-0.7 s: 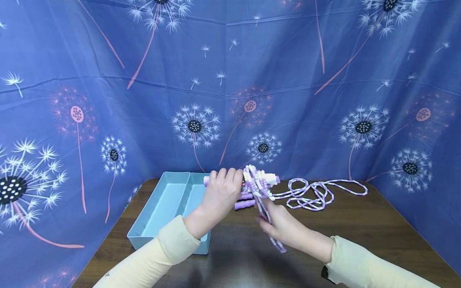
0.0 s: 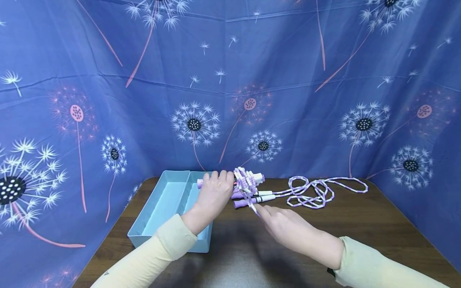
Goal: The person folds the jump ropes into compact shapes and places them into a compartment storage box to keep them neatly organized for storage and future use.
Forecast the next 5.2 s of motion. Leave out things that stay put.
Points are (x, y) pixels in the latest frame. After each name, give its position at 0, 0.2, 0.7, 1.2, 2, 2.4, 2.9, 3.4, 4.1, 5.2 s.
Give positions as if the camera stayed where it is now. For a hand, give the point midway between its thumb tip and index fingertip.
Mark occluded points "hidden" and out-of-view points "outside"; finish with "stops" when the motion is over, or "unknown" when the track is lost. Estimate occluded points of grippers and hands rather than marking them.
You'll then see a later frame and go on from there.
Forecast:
purple and white beaded jump rope: (245, 183) (246, 185) (252, 197) (261, 207) (263, 205) (262, 199) (262, 201) (266, 207) (267, 215) (265, 213)
left hand: (230, 180) (231, 183) (238, 191) (248, 198) (251, 197) (249, 191) (251, 190) (253, 194) (256, 205) (253, 200)
right hand: (264, 214) (266, 211) (274, 213) (280, 198) (273, 200) (274, 190) (274, 192) (274, 190) (274, 196) (283, 208)

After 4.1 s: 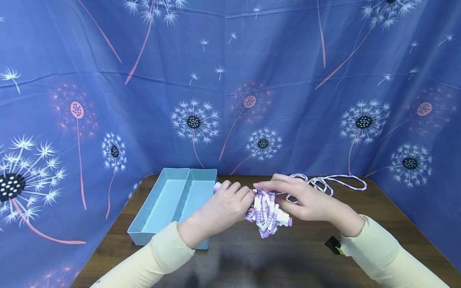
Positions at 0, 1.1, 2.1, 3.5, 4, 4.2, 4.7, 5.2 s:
purple and white beaded jump rope: (266, 212) (263, 210) (267, 219) (270, 221) (269, 220) (269, 220) (269, 220) (272, 231)
left hand: (254, 202) (251, 197) (252, 203) (256, 206) (255, 208) (255, 210) (254, 210) (260, 217)
right hand: (272, 194) (281, 205) (270, 205) (281, 210) (277, 208) (279, 209) (274, 207) (268, 192)

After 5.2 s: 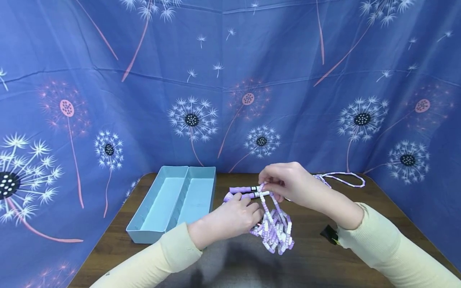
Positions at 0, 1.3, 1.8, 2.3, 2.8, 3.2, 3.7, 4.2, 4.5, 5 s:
purple and white beaded jump rope: (271, 229) (263, 202) (269, 216) (268, 214) (270, 214) (267, 207) (249, 197) (221, 179) (207, 171) (192, 166)
left hand: (259, 214) (250, 204) (257, 203) (257, 198) (258, 197) (254, 191) (233, 180) (206, 171) (194, 165) (176, 165)
right hand: (267, 189) (269, 178) (261, 184) (261, 183) (263, 185) (267, 182) (267, 176) (254, 181) (241, 191) (219, 208)

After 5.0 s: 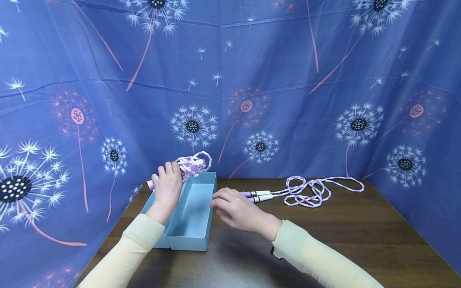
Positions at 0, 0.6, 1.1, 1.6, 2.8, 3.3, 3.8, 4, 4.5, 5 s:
purple and white beaded jump rope: (189, 167) (171, 175) (170, 189) (172, 193) (173, 196) (169, 199) stops
purple and white beaded jump rope: (267, 195) (267, 195) (267, 195) (267, 195) (267, 195) (267, 195) (267, 195) (267, 195) (253, 197) (255, 198)
left hand: (177, 169) (162, 177) (160, 192) (166, 197) (170, 201) (183, 182) (215, 179) (223, 183) (233, 196) (245, 204)
right hand: (218, 211) (207, 229) (206, 240) (208, 238) (208, 237) (218, 226) (239, 205) (246, 198) (257, 194) (263, 198)

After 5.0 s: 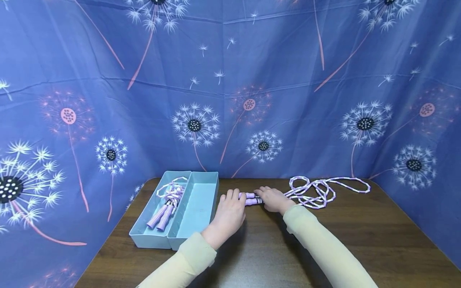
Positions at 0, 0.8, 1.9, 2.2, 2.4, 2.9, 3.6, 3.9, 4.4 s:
purple and white beaded jump rope: (258, 198) (260, 203) (262, 194) (263, 195) (263, 196) (264, 195) (265, 197) (267, 194) (266, 187)
left hand: (248, 205) (255, 202) (258, 196) (257, 195) (257, 194) (254, 195) (258, 194) (255, 192) (250, 185)
right hand: (266, 199) (271, 204) (270, 197) (270, 197) (269, 198) (272, 197) (268, 199) (267, 193) (272, 189)

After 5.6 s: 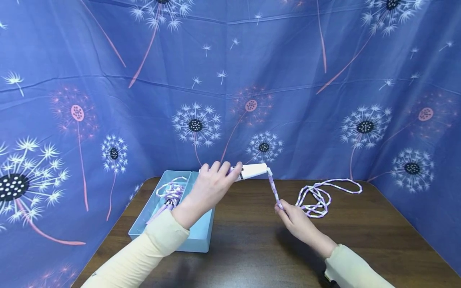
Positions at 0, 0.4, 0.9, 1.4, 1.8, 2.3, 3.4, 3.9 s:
purple and white beaded jump rope: (259, 170) (258, 171) (262, 181) (270, 196) (268, 199) (270, 198) (247, 150) (254, 166)
left hand: (239, 169) (240, 171) (244, 177) (256, 190) (257, 192) (262, 192) (230, 153) (242, 169)
right hand: (282, 213) (277, 226) (274, 219) (276, 195) (285, 199) (286, 199) (282, 225) (279, 220)

